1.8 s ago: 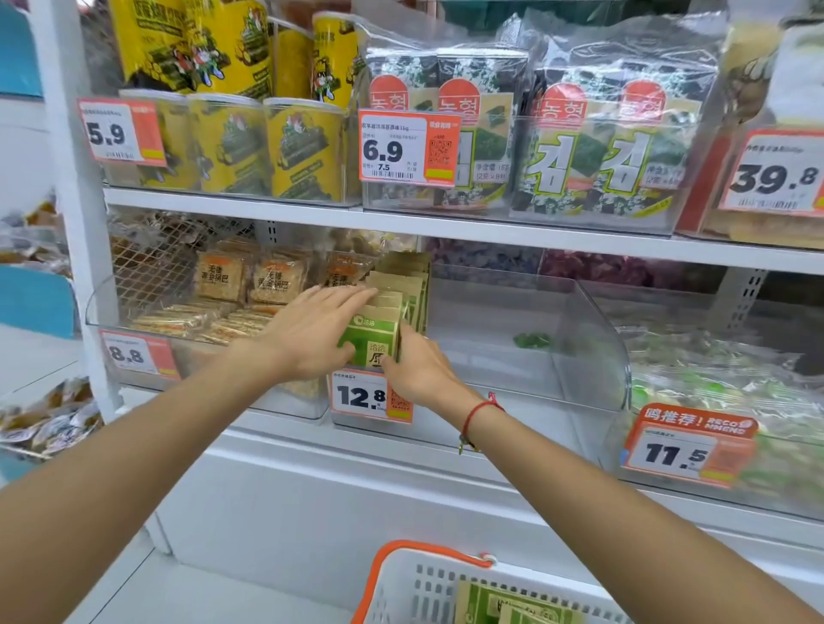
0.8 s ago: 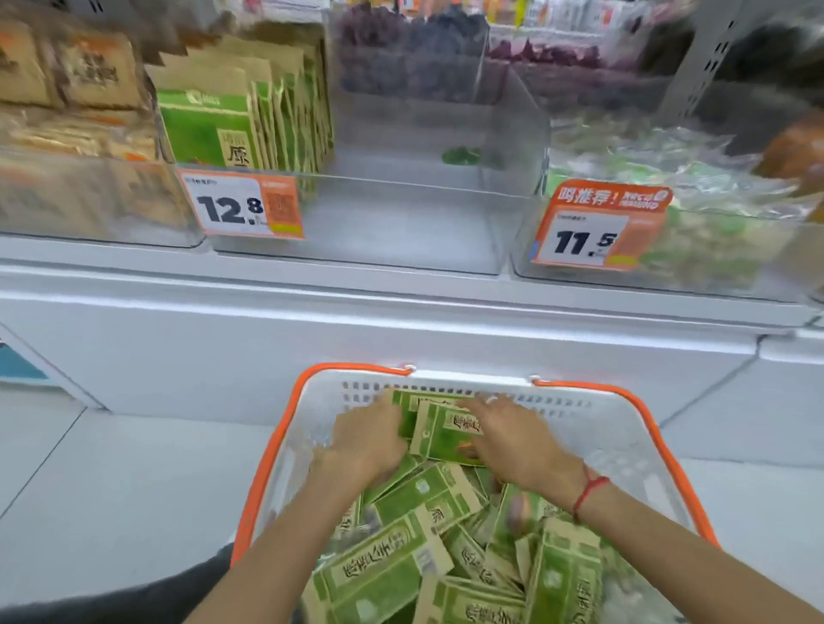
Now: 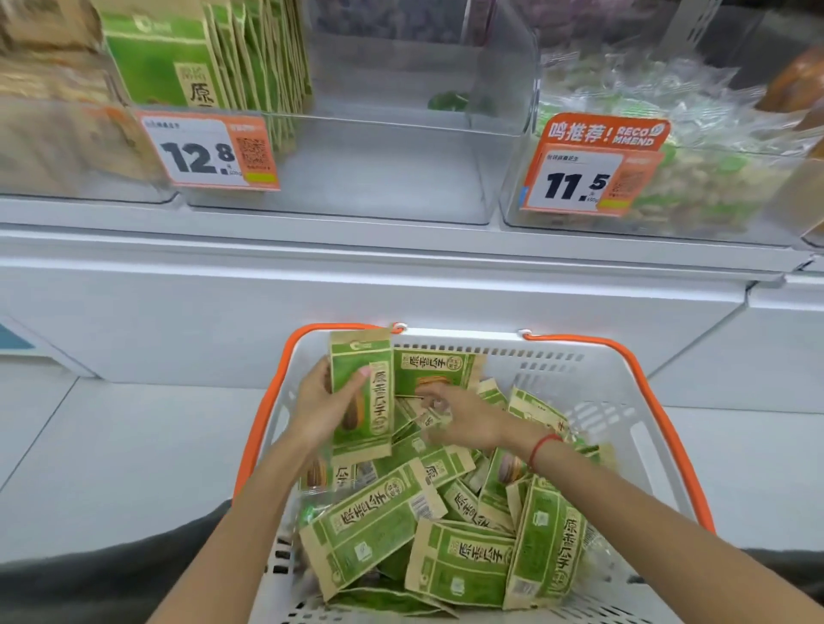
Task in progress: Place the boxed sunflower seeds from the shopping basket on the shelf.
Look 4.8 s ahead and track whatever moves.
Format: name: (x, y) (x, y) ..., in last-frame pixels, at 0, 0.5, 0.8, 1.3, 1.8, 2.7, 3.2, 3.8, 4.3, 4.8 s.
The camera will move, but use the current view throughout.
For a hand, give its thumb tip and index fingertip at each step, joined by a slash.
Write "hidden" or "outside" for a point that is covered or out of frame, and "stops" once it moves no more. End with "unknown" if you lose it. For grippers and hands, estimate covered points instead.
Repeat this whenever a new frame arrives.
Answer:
green sunflower seed packet: (360, 396) (347, 407) (361, 413) (361, 413) (428, 398) (360, 31) (333, 54) (333, 48) (335, 46) (329, 41)
green sunflower seed packet: (431, 463) (438, 436) (457, 435) (468, 456) (436, 381) (347, 32) (327, 50) (328, 46) (331, 45) (326, 40)
left hand: (369, 365)/(366, 355) (336, 373)/(347, 363) (367, 380)/(367, 367) (355, 376)/(362, 374) (430, 334)/(426, 321) outside outside outside outside outside
right hand: (419, 440)/(408, 392) (476, 411)/(473, 420) (460, 402)/(468, 393) (490, 447)/(457, 429) (423, 346)/(411, 275) (333, 10)/(354, 33) (308, 49)/(349, 48) (340, 64)/(365, 44) (337, 59)/(365, 42) (338, 37)/(370, 34)

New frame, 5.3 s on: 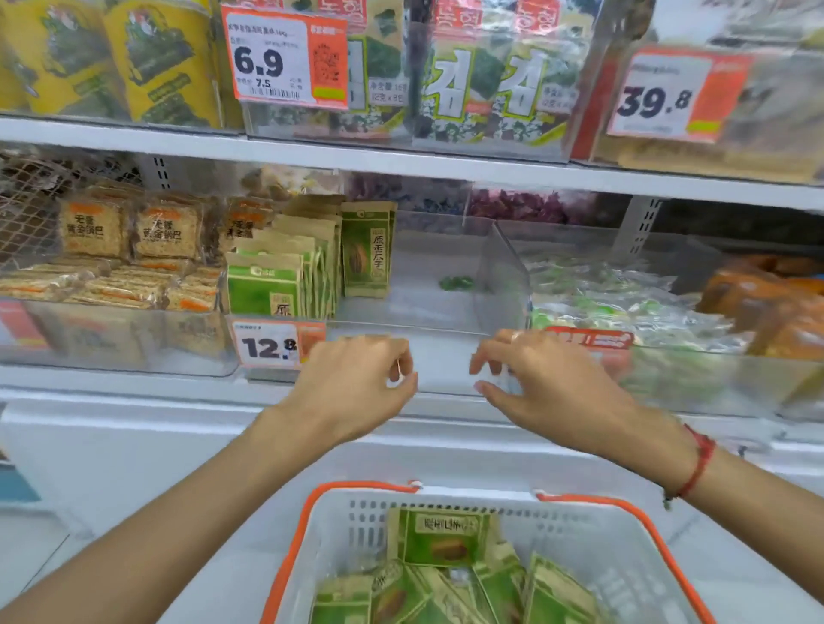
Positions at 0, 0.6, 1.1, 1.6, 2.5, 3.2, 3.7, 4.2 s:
green sunflower seed packet: hidden outside outside outside (423, 588) (419, 523) outside (454, 480)
green sunflower seed packet: outside outside outside outside (447, 552) outside outside (451, 482)
left hand: (423, 365)/(413, 363) outside outside outside (398, 534)/(428, 551) (450, 557)/(444, 533) (466, 575)/(454, 549) (467, 458)/(440, 405)
right hand: (469, 380)/(462, 363) outside outside outside (451, 595)/(441, 563) (474, 600)/(450, 527) (452, 601)/(457, 596) (452, 503)/(463, 441)

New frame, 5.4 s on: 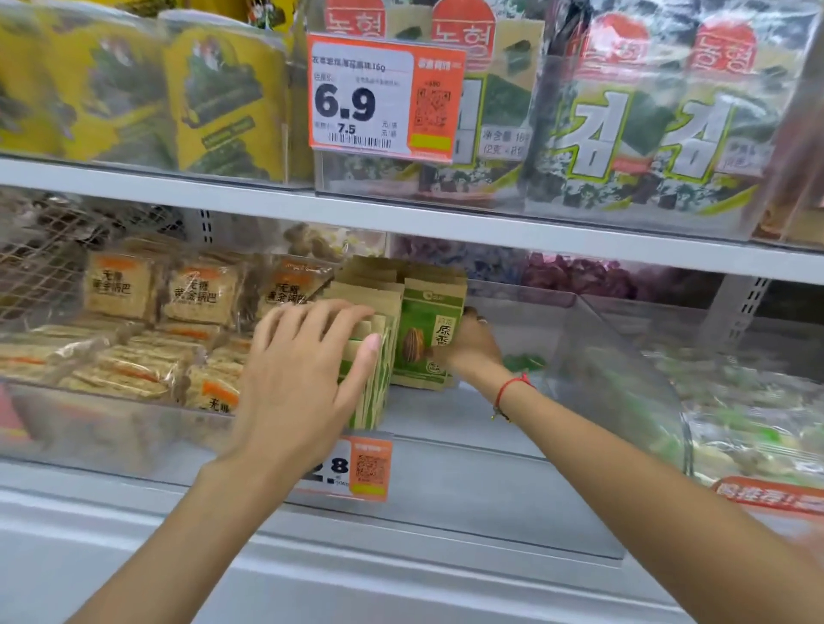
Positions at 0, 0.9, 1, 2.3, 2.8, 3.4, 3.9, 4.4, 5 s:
green sunflower seed packet: (426, 333) (423, 336) (422, 336) (522, 525) stops
green sunflower seed packet: hidden hidden hidden outside outside outside outside outside (549, 520)
green sunflower seed packet: hidden hidden hidden hidden outside outside outside outside (624, 608)
left hand: (370, 332)/(368, 319) (372, 330)/(369, 319) (372, 330)/(369, 318) outside outside outside outside outside (382, 418)/(379, 390)
right hand: (414, 349)/(446, 322) (423, 330)/(451, 316) (422, 331)/(453, 315) outside outside outside outside outside (603, 575)/(573, 527)

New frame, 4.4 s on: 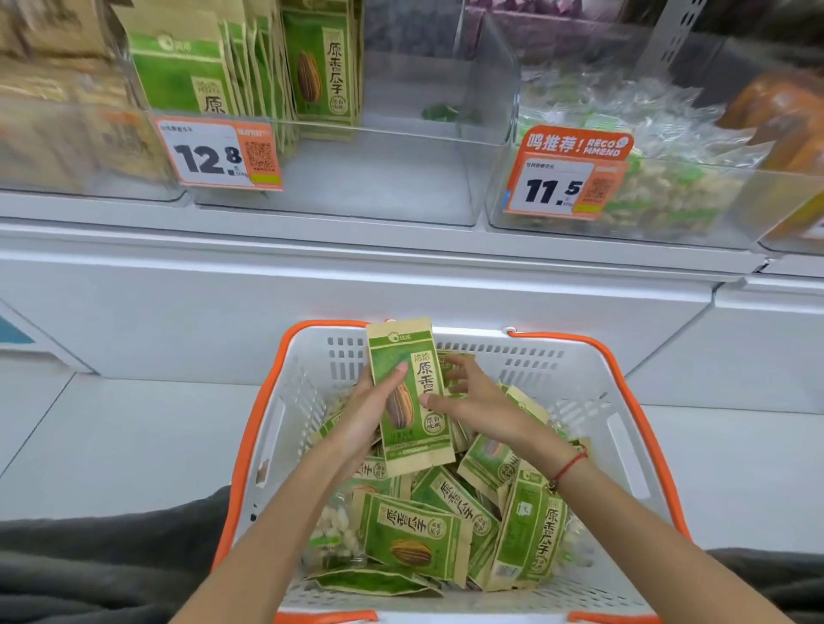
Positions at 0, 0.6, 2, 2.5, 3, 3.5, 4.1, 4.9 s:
green sunflower seed packet: (409, 396) (388, 165) (333, 101) (335, 103) (319, 96) stops
green sunflower seed packet: (404, 396) (375, 147) (317, 75) (318, 74) hidden hidden hidden hidden
green sunflower seed packet: (458, 504) hidden hidden hidden hidden (437, 484) (460, 424) (428, 417)
green sunflower seed packet: (415, 538) (415, 538) (415, 538) (415, 538) (415, 538) (415, 538) (410, 507) (381, 406)
left hand: (416, 354)/(383, 338) (194, 19)/outside (217, 35)/outside (218, 37)/outside (375, 228)/(387, 223) (369, 519)/(389, 482) (394, 468)/(389, 462) (361, 333)/(406, 361)
right hand: (416, 392)/(435, 349) (375, 136)/(377, 132) (319, 64)/(354, 45) (325, 80)/(362, 54) (435, 295)/(430, 279) (437, 484)/(437, 447) (458, 424)/(469, 426) (430, 397)/(435, 380)

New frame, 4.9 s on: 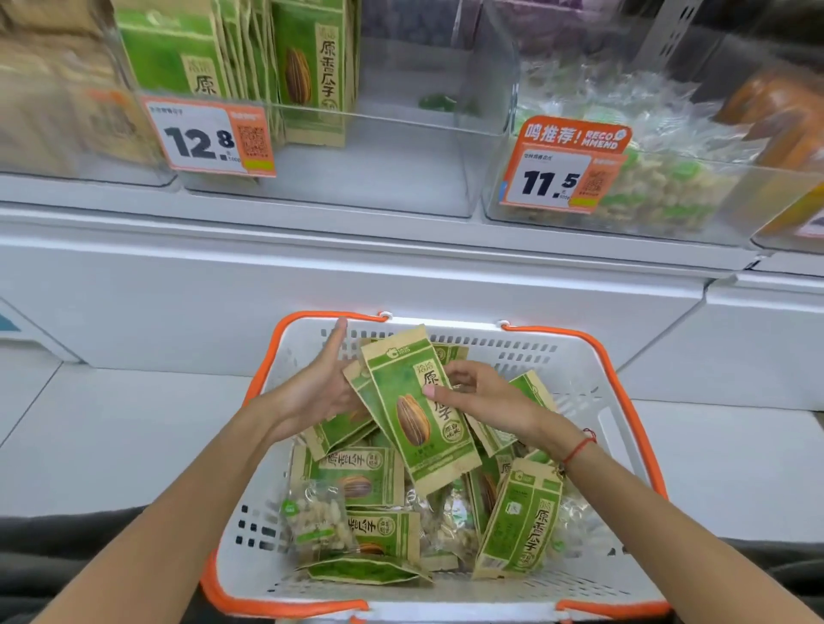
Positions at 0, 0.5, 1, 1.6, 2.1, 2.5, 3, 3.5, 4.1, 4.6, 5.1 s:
green sunflower seed packet: (421, 408) (404, 240) (345, 23) (314, 89) (313, 81) (311, 80) (305, 85) (302, 122) stops
green sunflower seed packet: (373, 396) (398, 239) (324, 34) (311, 76) (311, 69) (308, 69) (302, 72) hidden hidden hidden hidden
green sunflower seed packet: (335, 427) (335, 427) (335, 427) (335, 427) (335, 427) (335, 427) (335, 427) (335, 427) (357, 405) (361, 391) (336, 405)
left hand: (355, 324)/(400, 352) (374, 217)/(372, 176) outside (230, 43)/outside (231, 44)/outside (231, 43)/outside (236, 50)/outside (331, 157)/(338, 156) (342, 450)/(331, 415) (338, 383)/(310, 417) (336, 413)/(343, 406)
right hand: (423, 389)/(428, 372) (396, 208)/(400, 200) outside/(345, 27) (308, 95)/(344, 84) (309, 107)/(341, 59) (317, 99)/(344, 43) (325, 79)/(355, 4) (395, 253)/(383, 240) (404, 431)/(386, 396) (391, 383)/(383, 382) (375, 462)/(371, 436)

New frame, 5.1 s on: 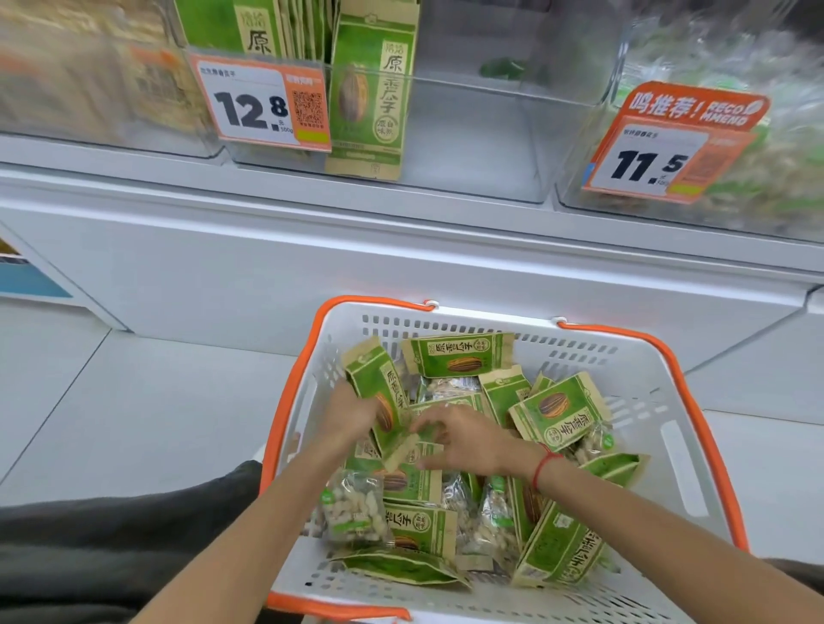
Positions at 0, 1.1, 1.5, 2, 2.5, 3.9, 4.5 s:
green sunflower seed packet: (380, 399) (413, 375) (463, 297) hidden outside outside outside
green sunflower seed packet: (406, 473) (488, 346) (462, 296) outside outside (359, 25) (366, 45)
left hand: (377, 405)/(384, 397) (400, 339)/(394, 332) (466, 284)/(455, 261) outside outside outside (355, 51)/outside
right hand: (416, 459)/(412, 431) (489, 343)/(481, 339) (459, 299)/(481, 262) outside outside (404, 18)/outside (436, 36)/outside

